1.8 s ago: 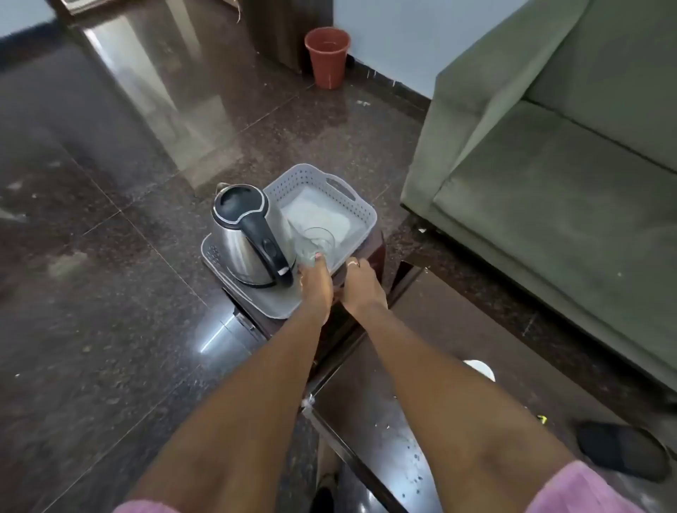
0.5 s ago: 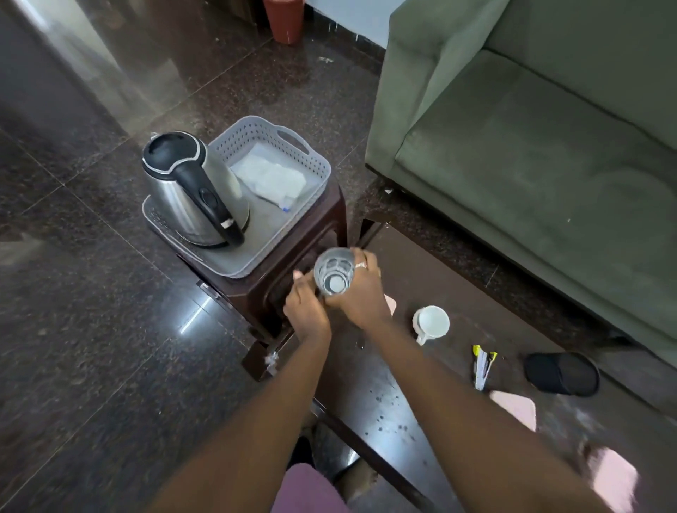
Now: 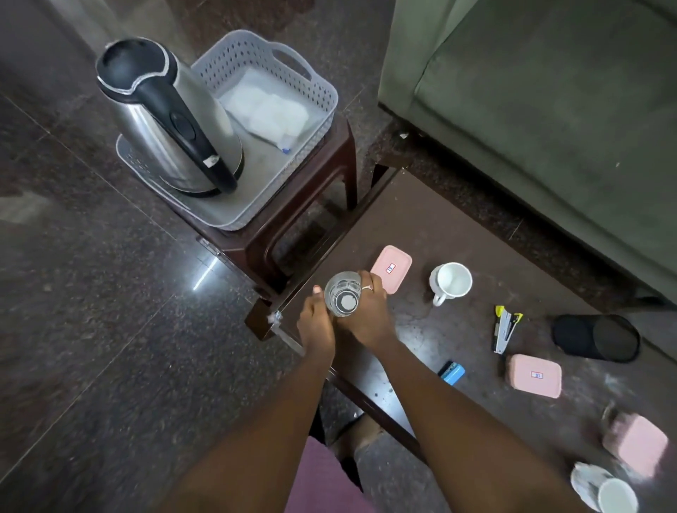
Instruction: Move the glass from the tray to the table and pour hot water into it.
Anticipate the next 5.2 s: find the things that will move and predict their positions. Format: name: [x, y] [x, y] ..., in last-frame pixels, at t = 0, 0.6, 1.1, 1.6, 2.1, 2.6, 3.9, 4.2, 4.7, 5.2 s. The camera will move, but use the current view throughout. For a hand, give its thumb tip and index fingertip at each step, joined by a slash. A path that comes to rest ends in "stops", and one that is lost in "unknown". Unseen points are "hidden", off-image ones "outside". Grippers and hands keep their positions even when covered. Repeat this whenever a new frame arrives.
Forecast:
steel electric kettle with black handle: [171, 122] [171, 122] [162, 114] [148, 86] [258, 92] [425, 340] [425, 342] [423, 340] [430, 332] [438, 339]
left hand: [320, 287]/[335, 292] [286, 277]/[299, 277] [163, 187]/[149, 176] [184, 217]/[156, 187] [224, 228]/[201, 185] [296, 307]/[295, 264] [339, 344]/[327, 303] [346, 348]/[328, 303] [345, 353]/[328, 303] [346, 359]/[329, 304]
right hand: [335, 313]/[359, 271] [319, 288]/[353, 248] [144, 147]/[191, 145] [157, 93]/[163, 87] [282, 108]/[298, 96] [446, 345]/[460, 339] [408, 323]/[424, 314] [409, 317]/[422, 305] [421, 313]/[434, 305] [437, 326]/[447, 319]

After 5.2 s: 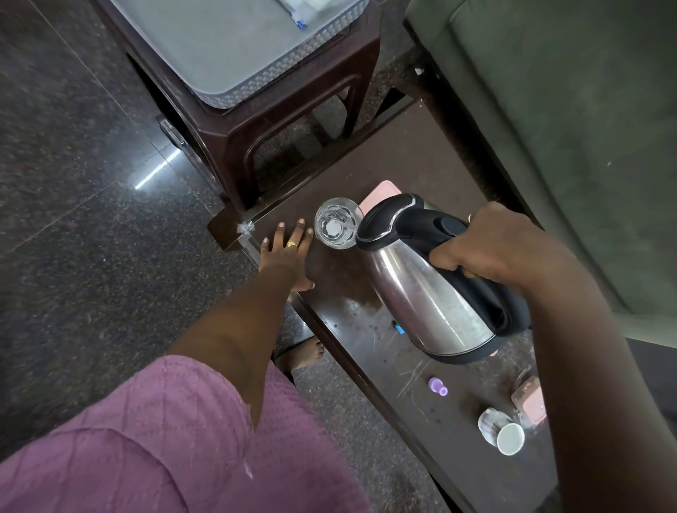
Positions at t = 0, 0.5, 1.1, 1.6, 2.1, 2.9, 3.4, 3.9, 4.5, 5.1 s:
steel electric kettle with black handle: [438, 279] [438, 287] [435, 292] [437, 293] [433, 292] [435, 285] [435, 286] [442, 288] [446, 288] [443, 294]
right hand: [447, 264]/[460, 259] [448, 268]/[457, 267] [448, 270]/[461, 272] [449, 270]/[465, 270] [447, 270]/[459, 272] [448, 259]/[464, 261] [447, 261]/[463, 262] [453, 264]/[469, 268] [456, 262]/[473, 267] [454, 268]/[471, 272]

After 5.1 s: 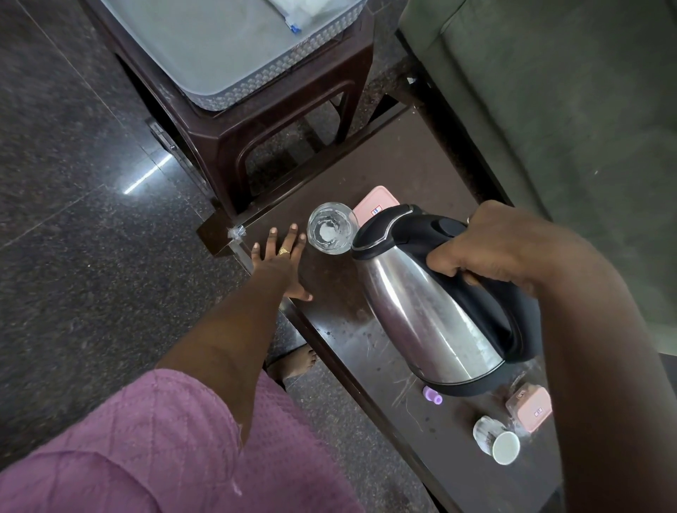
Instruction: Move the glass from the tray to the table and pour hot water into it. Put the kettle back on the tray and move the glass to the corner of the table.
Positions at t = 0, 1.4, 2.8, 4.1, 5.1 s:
clear drinking glass: [332, 228] [332, 228] [332, 228] [323, 224] [518, 293]
steel electric kettle with black handle: [440, 299] [429, 262] outside outside outside
left hand: [312, 300]/[301, 235] [290, 239]/[290, 214] [127, 33]/outside [301, 223]/[317, 190] [453, 288]/[481, 265]
right hand: [451, 272]/[468, 276] [505, 303]/[515, 293] outside [310, 238]/[343, 198] [497, 296]/[548, 283]

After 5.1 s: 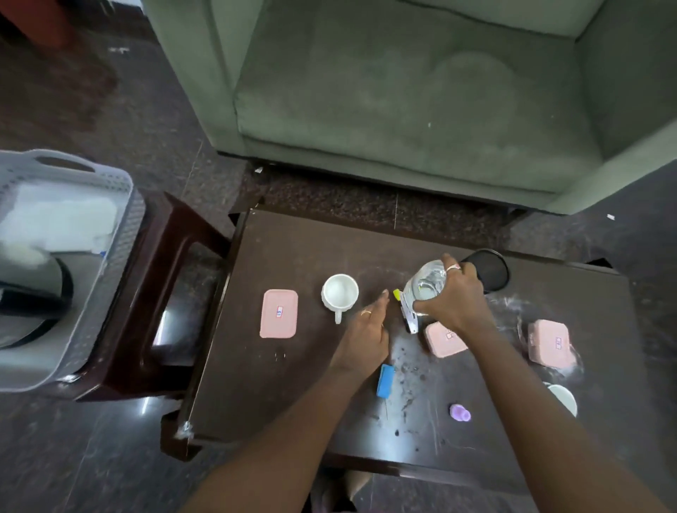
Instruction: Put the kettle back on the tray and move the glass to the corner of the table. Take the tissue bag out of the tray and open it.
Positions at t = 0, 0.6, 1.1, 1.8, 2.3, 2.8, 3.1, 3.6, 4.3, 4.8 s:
clear drinking glass: [427, 286] [430, 256] [440, 269] [432, 273] [433, 269] [446, 271] stops
clear tissue bag with blue zipper: [60, 220] [60, 220] [60, 220] [60, 220] [60, 220] [60, 220] [60, 220] [43, 213] [28, 113] [349, 204]
yellow and white stapler: [407, 311] [409, 299] [396, 306] [394, 307] hidden hidden hidden hidden hidden [385, 306]
left hand: [377, 326]/[384, 288] [411, 320]/[420, 315] [385, 339]/[394, 327] [386, 339]/[397, 327] [405, 301]/[407, 277] [312, 255]/[305, 238] [147, 202]/[139, 190] [86, 217]/[81, 236] [83, 159]/[77, 153] [293, 212]/[274, 204]
right hand: [411, 305]/[442, 257] [420, 267]/[447, 231] [429, 283]/[457, 246] [423, 285]/[449, 249] [417, 279]/[445, 246] [313, 247]/[323, 225] [142, 196]/[153, 175] [96, 204]/[104, 197] [74, 142]/[59, 153] [349, 218]/[346, 210]

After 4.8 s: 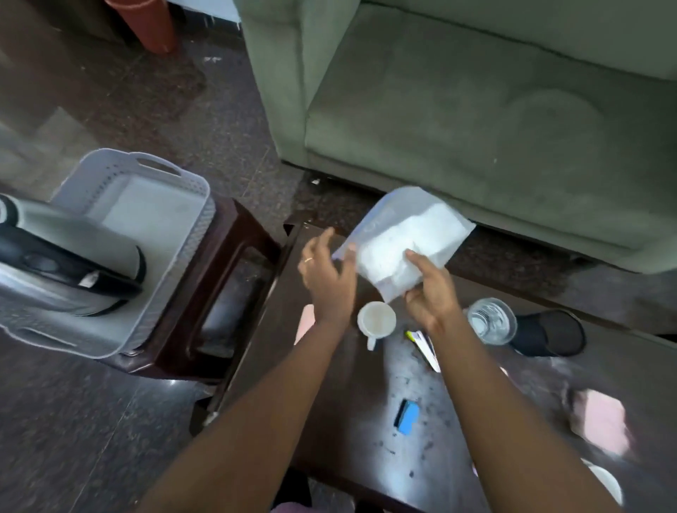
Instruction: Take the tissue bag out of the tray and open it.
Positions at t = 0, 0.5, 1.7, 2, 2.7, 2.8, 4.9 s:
clear tissue bag with blue zipper: [404, 241] [465, 329] [464, 352] [451, 345] [439, 340] [437, 341] [500, 377]
left hand: [349, 242]/[332, 230] [396, 316]/[393, 312] [434, 301]/[446, 295] [423, 298]/[433, 295] [437, 291]/[438, 283] [455, 297]/[420, 276] [502, 384]/[479, 389]
right hand: [402, 255]/[400, 245] [477, 358]/[474, 334] [449, 301]/[447, 291] [457, 310]/[455, 301] [474, 330]/[466, 319] [470, 334]/[465, 326] unknown

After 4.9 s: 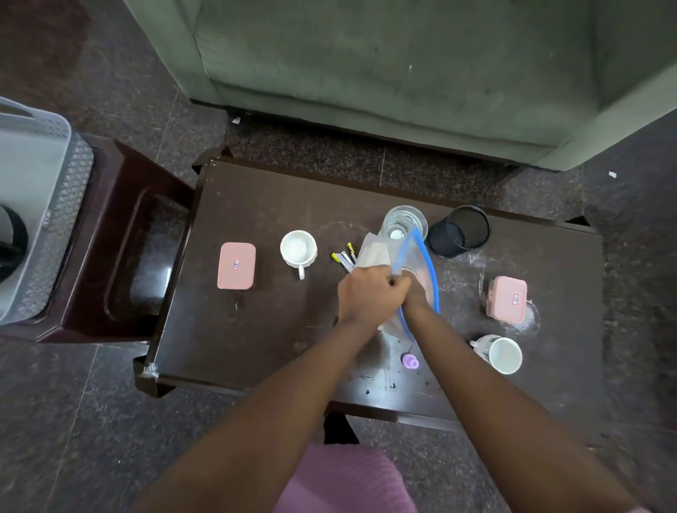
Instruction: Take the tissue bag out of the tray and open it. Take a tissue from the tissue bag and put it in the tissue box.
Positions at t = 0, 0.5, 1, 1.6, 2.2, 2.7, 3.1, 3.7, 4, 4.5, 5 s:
clear tissue bag with blue zipper: [394, 270] [411, 295] [408, 290] [416, 282] [431, 285] [435, 284] [435, 283] [434, 282] [434, 285] [406, 290] [347, 251]
folded white tissue: hidden hidden [434, 285] [471, 268] [488, 275] [496, 230] [469, 230] stops
left hand: [396, 276]/[382, 287] [386, 263]/[363, 281] [381, 275]/[364, 289] [406, 273]/[388, 290] [417, 282]/[398, 291] [422, 282]/[405, 292] [427, 280]/[413, 298] [440, 277]/[420, 301] [464, 289]/[449, 302] [417, 319]/[401, 304] [319, 222]/[317, 208]

